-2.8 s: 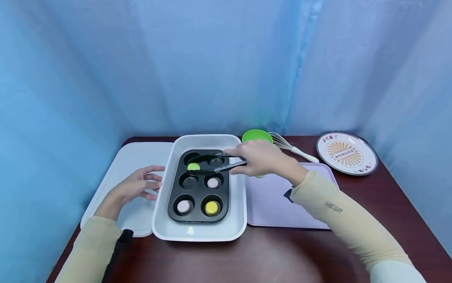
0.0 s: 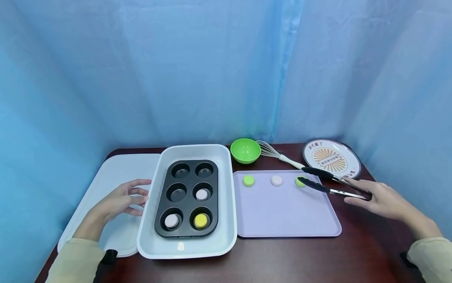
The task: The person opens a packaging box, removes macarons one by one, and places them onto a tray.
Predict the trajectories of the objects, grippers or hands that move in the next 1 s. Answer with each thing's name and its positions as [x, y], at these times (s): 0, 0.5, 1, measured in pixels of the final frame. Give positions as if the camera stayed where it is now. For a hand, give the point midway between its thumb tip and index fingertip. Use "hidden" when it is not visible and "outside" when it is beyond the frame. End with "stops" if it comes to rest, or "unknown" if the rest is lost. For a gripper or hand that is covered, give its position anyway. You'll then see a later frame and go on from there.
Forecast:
black and steel tongs: [334, 185] [312, 176] hidden
right hand: [347, 188] [325, 181] unknown

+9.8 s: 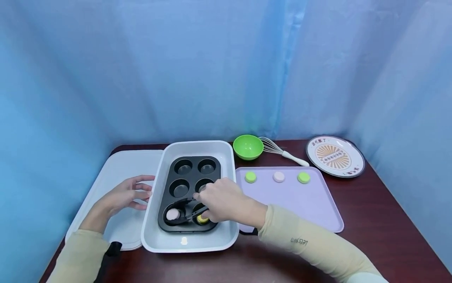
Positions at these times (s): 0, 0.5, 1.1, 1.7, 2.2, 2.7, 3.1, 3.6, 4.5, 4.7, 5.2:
black and steel tongs: [191, 208] [190, 208] [193, 203] [243, 185] [301, 180] [319, 198] [321, 201] [315, 194] [257, 198] [252, 198] [235, 203]
pale pink macaron: [173, 214] [172, 214] [169, 207] [209, 185] [261, 179] [284, 198] [286, 201] stops
right hand: [202, 206] [203, 206] [207, 201] [259, 186] [317, 184] [333, 201] [336, 204] [329, 197] [273, 198] [267, 198] [250, 202]

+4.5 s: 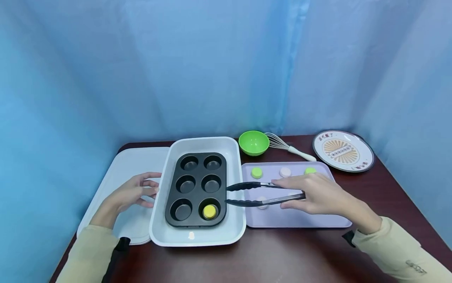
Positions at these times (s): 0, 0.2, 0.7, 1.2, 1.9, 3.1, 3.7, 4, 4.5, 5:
black and steel tongs: [265, 194] [259, 194] [242, 199] [235, 202] [230, 202] [231, 203] [280, 183] [314, 185] [341, 194] [346, 197]
yellow macaron: [209, 211] [209, 211] [209, 211] [209, 211] [209, 210] [206, 208] [243, 183] [276, 182] [305, 190] [310, 191]
right hand: [280, 194] [275, 194] [257, 198] [247, 200] [242, 201] [244, 202] [296, 184] [329, 187] [356, 196] [361, 200]

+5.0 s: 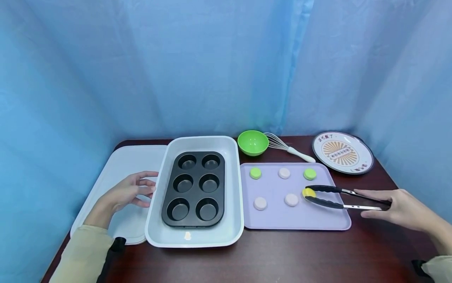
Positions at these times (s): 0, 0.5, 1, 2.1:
black and steel tongs: [345, 199] [346, 199] [370, 170] hidden
right hand: [360, 202] [362, 202] [380, 178] unknown

